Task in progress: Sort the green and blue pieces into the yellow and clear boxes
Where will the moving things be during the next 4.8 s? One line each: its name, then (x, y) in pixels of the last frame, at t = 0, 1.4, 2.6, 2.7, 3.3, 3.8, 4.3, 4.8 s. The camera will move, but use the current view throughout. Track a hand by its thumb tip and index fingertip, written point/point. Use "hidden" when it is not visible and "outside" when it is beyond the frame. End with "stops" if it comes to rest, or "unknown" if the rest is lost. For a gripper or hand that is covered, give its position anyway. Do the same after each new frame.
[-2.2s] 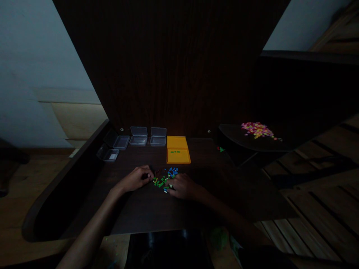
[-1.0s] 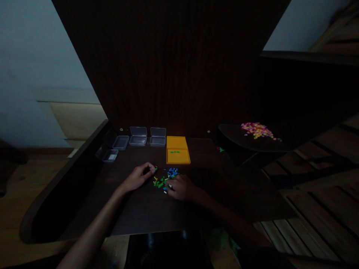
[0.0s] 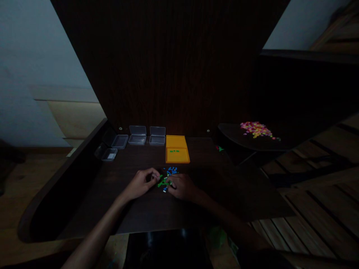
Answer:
small green brick: (159, 178) (174, 155) hidden hidden (173, 157) stops
left hand: (160, 178)/(160, 179) (173, 157)/(175, 159) (181, 157)/(178, 158) (180, 156)/(178, 157) (170, 153)/(174, 154) (165, 177)/(169, 178) (165, 186)/(168, 185) (164, 185)/(168, 185)
right hand: (168, 188)/(167, 185) (180, 156)/(180, 155) (183, 150)/(180, 153) (184, 149)/(181, 152) (185, 154)/(181, 154) (181, 164)/(178, 164) (181, 180)/(178, 180) (181, 180)/(181, 181)

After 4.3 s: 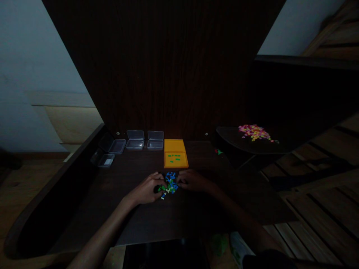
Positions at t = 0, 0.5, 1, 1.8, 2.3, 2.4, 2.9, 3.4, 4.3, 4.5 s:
left hand: (164, 192)/(167, 191) (162, 192)/(167, 191) (162, 190)/(165, 190) (161, 190)/(163, 189) (161, 190)/(162, 189) (161, 190)/(162, 189) (161, 189)/(162, 190) (166, 166)/(167, 167) (166, 161)/(169, 161) (161, 160)/(165, 160)
right hand: (180, 185)/(177, 185) (181, 186)/(180, 187) (181, 186)/(179, 187) (182, 193)/(181, 191) (183, 191)/(181, 191) (183, 190)/(181, 191) (181, 185)/(180, 186) (187, 160)/(185, 162) (186, 159)/(182, 158) (186, 159)/(182, 158)

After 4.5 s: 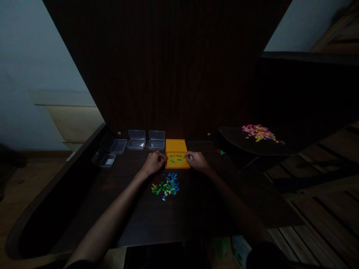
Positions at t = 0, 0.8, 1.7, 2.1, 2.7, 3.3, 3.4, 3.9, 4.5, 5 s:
left hand: (162, 160)/(167, 160) (161, 194)/(165, 192) (162, 192)/(166, 192) (163, 191)/(165, 191) (165, 190)/(166, 192) (164, 188)/(164, 191) (163, 186)/(164, 190) (167, 167)/(165, 169) (176, 159)/(173, 161) (172, 159)/(174, 160)
right hand: (188, 160)/(184, 158) (172, 192)/(169, 189) (172, 190)/(169, 190) (173, 183)/(171, 182) (186, 160)/(184, 161) (186, 159)/(183, 158) (186, 158)/(183, 158) (170, 171)/(168, 168) (177, 160)/(177, 161) (179, 163)/(179, 163)

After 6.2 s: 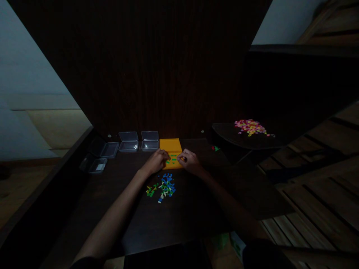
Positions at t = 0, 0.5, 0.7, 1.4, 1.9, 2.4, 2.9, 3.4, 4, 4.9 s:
tiny green piece: hidden hidden hidden hidden hidden hidden hidden hidden (172, 179) (184, 159)
left hand: (162, 161)/(171, 160) (171, 161)/(172, 163) (170, 161)/(172, 162) (147, 164)/(155, 163) (153, 177)/(157, 179) (155, 184)/(160, 186) (156, 185)/(159, 186) (156, 184)/(159, 186) (157, 183)/(162, 184) (160, 179)/(161, 182)
right hand: (178, 159)/(178, 161) (178, 159)/(177, 161) (178, 159)/(178, 161) (177, 167)/(173, 167) (173, 182)/(169, 185) (176, 182)/(172, 184) (175, 182)/(173, 182) (174, 183)/(171, 182) (174, 183)/(171, 182) (184, 160)/(183, 161)

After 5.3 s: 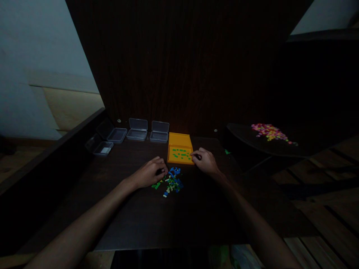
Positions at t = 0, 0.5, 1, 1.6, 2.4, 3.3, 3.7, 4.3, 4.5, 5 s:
right hand: (193, 157)/(190, 156) (185, 176)/(182, 175) (184, 173)/(183, 173) (193, 155)/(192, 155) (187, 162)/(185, 163) (187, 164)/(190, 157) (188, 165)/(190, 156) (176, 177)/(172, 174) (177, 177)/(172, 175) (179, 177)/(175, 177)

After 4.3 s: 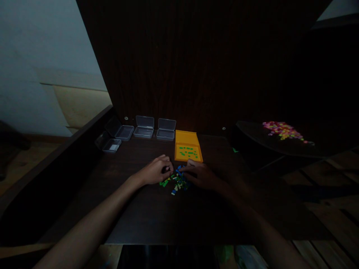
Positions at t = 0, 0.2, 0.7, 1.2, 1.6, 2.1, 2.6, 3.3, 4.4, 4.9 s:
left hand: (171, 172)/(172, 174) (171, 172)/(172, 174) (174, 174)/(180, 177) (174, 173)/(178, 176) (172, 172)/(177, 175) (171, 171)/(176, 174) (171, 171)/(178, 173) (169, 170)/(175, 173) (171, 172)/(174, 175) (171, 172)/(174, 175)
right hand: (184, 175)/(179, 172) (185, 175)/(179, 173) (186, 175)/(182, 175) (183, 176)/(178, 174) (184, 176)/(179, 175) (184, 175)/(178, 173) (184, 176)/(179, 177) (184, 179)/(180, 177) (184, 178)/(182, 179) (185, 176)/(179, 175)

